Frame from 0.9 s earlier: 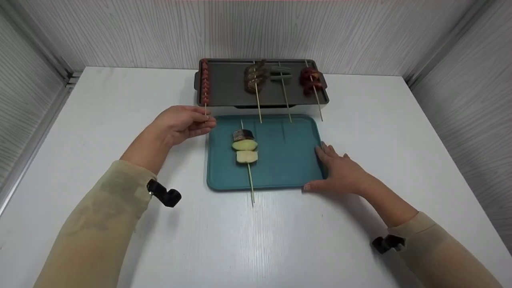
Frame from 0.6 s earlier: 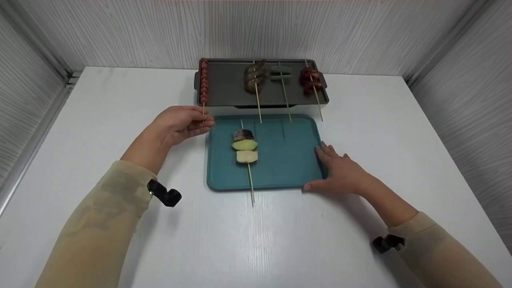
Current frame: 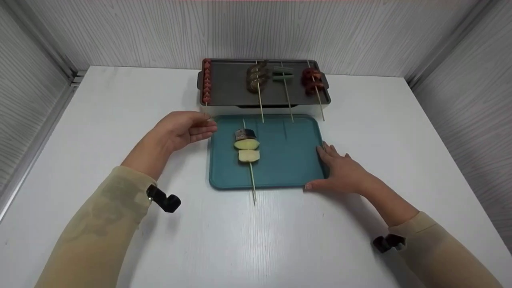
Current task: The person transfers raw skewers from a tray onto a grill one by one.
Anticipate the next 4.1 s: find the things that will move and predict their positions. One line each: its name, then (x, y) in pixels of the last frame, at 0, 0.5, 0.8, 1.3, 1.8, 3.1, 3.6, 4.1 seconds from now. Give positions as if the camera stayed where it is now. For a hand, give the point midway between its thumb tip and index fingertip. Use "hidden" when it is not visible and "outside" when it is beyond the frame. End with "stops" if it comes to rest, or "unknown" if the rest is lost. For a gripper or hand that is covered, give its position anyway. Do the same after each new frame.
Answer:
skewer with pale vegetable slices: (248, 148) (248, 148) (248, 148) (248, 148) (248, 148) (245, 145) (243, 145) (239, 134)
left hand: (207, 115) (213, 141) (229, 167) (243, 183) (249, 184) (250, 181) (247, 180) (240, 177)

